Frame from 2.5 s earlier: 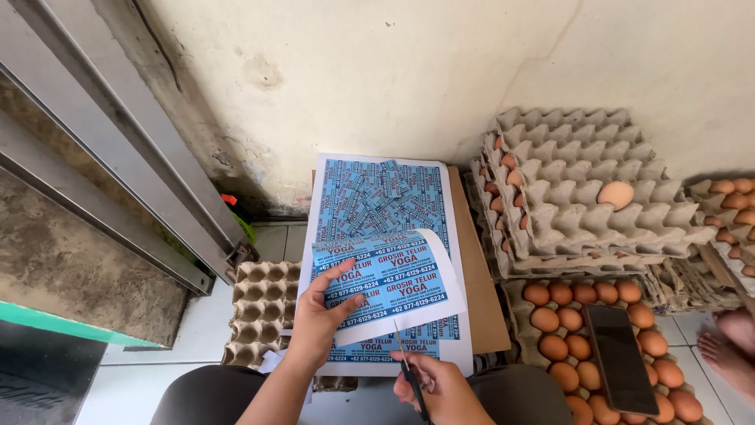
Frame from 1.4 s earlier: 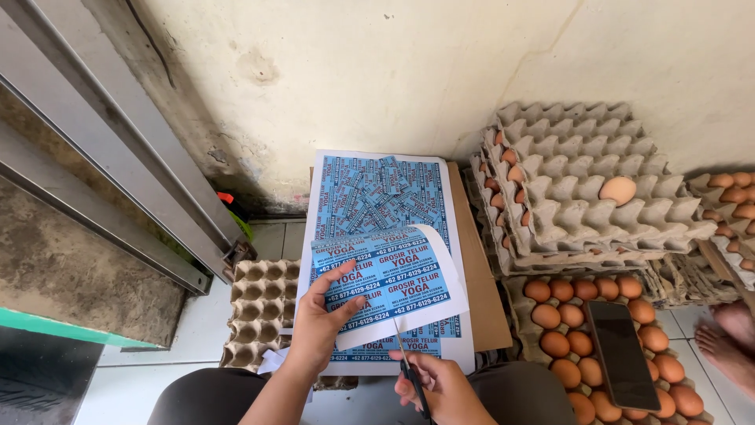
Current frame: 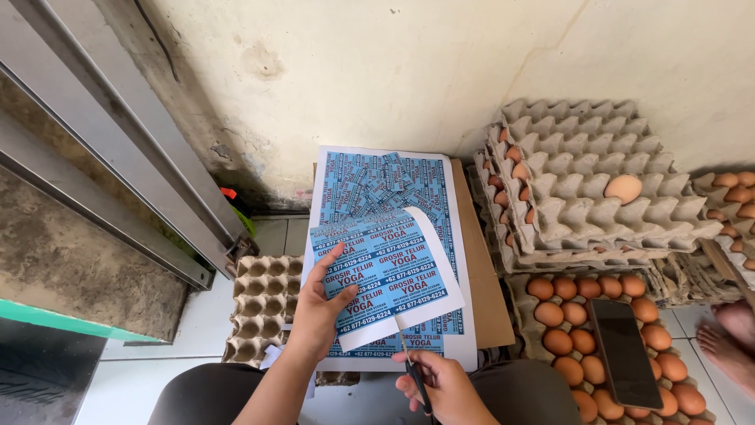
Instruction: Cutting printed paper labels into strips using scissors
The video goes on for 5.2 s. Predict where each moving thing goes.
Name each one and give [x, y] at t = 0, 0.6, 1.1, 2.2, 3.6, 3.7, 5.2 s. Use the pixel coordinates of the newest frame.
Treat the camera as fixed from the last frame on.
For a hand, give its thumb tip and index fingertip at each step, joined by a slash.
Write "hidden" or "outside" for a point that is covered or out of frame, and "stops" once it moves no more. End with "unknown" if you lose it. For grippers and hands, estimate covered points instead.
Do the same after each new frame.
blue printed label sheet: [386, 272] [392, 282] [390, 278] [389, 276] [390, 279] [390, 279] [397, 286]
right hand: [406, 380]/[395, 360] [398, 376]/[394, 360] [400, 376]/[396, 359] [407, 366]/[414, 353] [405, 371]/[412, 360] stops

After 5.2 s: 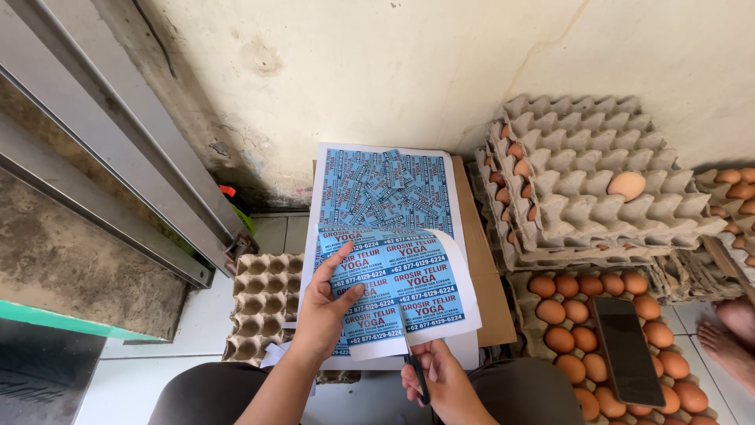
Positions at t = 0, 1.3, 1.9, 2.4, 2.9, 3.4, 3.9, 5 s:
black-handled scissors: [413, 360] [415, 360] [416, 359] [417, 361] [418, 361] [419, 361] [419, 361] [500, 321]
blue printed label sheet: [398, 286] [398, 286] [396, 288] [396, 288] [397, 291] [397, 291] [398, 290] [397, 311]
left hand: [365, 292]/[351, 243] [367, 294]/[354, 246] [366, 295]/[353, 247] [370, 298]/[358, 249] [372, 300]/[360, 250] [372, 299]/[360, 250] [372, 300]/[360, 251] [369, 316]/[385, 263]
right hand: [406, 368]/[409, 356] [407, 367]/[413, 338] [406, 367]/[415, 339] [406, 365]/[413, 342] [407, 366]/[413, 340] [407, 363]/[413, 333] [406, 363]/[413, 334] [464, 342]/[479, 300]

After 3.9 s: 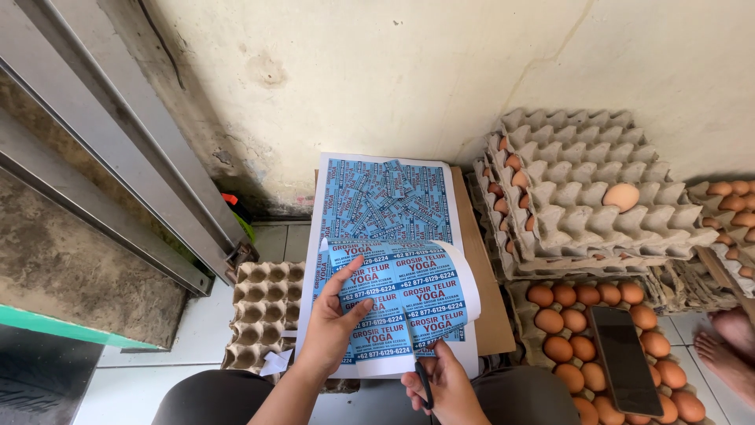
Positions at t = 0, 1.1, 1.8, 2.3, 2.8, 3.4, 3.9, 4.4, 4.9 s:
black-handled scissors: [419, 368] [499, 329] [467, 322] [448, 322] [414, 348] [403, 343] stops
blue printed label sheet: [399, 297] [399, 318] [398, 305] [382, 289] [383, 286] [389, 293] stops
left hand: [373, 307]/[362, 258] [371, 323]/[387, 270] [361, 314]/[380, 275] [346, 309]/[369, 266] [343, 306]/[366, 263] [342, 313]/[370, 272] stops
right hand: [406, 370]/[412, 342] [464, 349]/[478, 308] [444, 334]/[476, 300] [457, 357]/[451, 310] [416, 354]/[409, 342] [404, 355]/[398, 346] stops

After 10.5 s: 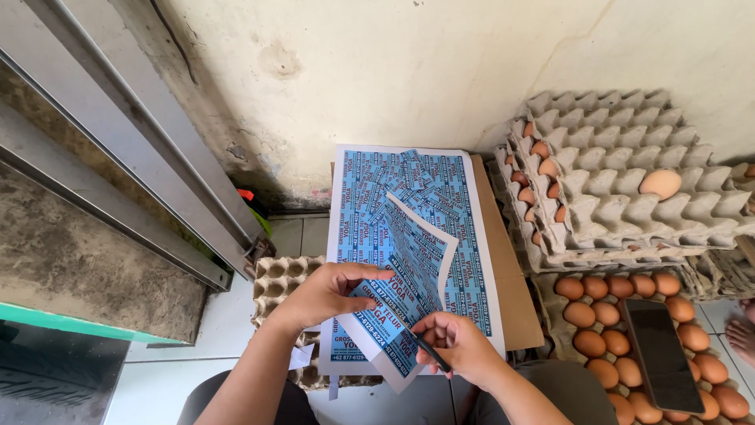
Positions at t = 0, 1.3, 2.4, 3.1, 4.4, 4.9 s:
black-handled scissors: [419, 342] [417, 342] [417, 342] [416, 341] [452, 296] [455, 270]
blue printed label sheet: [410, 282] [419, 278] [428, 277] [433, 276] [438, 291] [438, 291]
small blue label with white edge: hidden hidden [384, 334] [383, 337] [395, 282] [411, 283]
left hand: [371, 309]/[391, 274] [376, 317]/[399, 284] [381, 321]/[404, 290] [383, 325]/[406, 292] [374, 281]/[372, 265] [392, 304]/[368, 282]
right hand: [415, 353]/[413, 334] [413, 357]/[411, 333] [411, 356]/[411, 333] [409, 353]/[410, 334] [428, 306]/[440, 270] [433, 285]/[440, 251]

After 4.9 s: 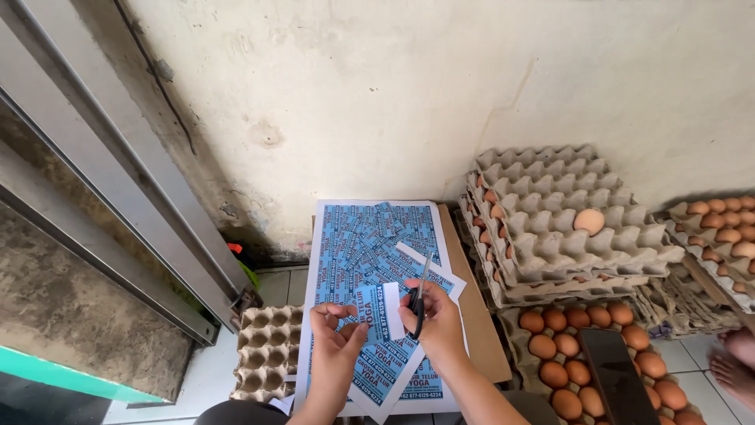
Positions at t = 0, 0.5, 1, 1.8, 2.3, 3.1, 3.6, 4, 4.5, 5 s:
black-handled scissors: [419, 300] [418, 304] [400, 382] [388, 376] [387, 379] [388, 378] stops
small blue label with white edge: [380, 313] [370, 309] [356, 308] [355, 309] [355, 311] [355, 311] [356, 312] [363, 316] stops
left hand: [363, 333]/[342, 313] [374, 344]/[368, 315] [368, 338]/[356, 310] [367, 342]/[355, 312] [365, 344]/[355, 315] [367, 344]/[356, 316] [351, 332]/[346, 303] [357, 336]/[354, 309] [356, 335]/[351, 308] [360, 337]/[357, 310]
right hand: [400, 315]/[405, 284] [398, 317]/[419, 287] [387, 392]/[397, 366] [374, 393]/[384, 370] [371, 390]/[382, 371] [373, 386]/[385, 371] [375, 388]/[387, 370] [377, 392]/[390, 369] [377, 388]/[390, 369] [378, 385]/[391, 367]

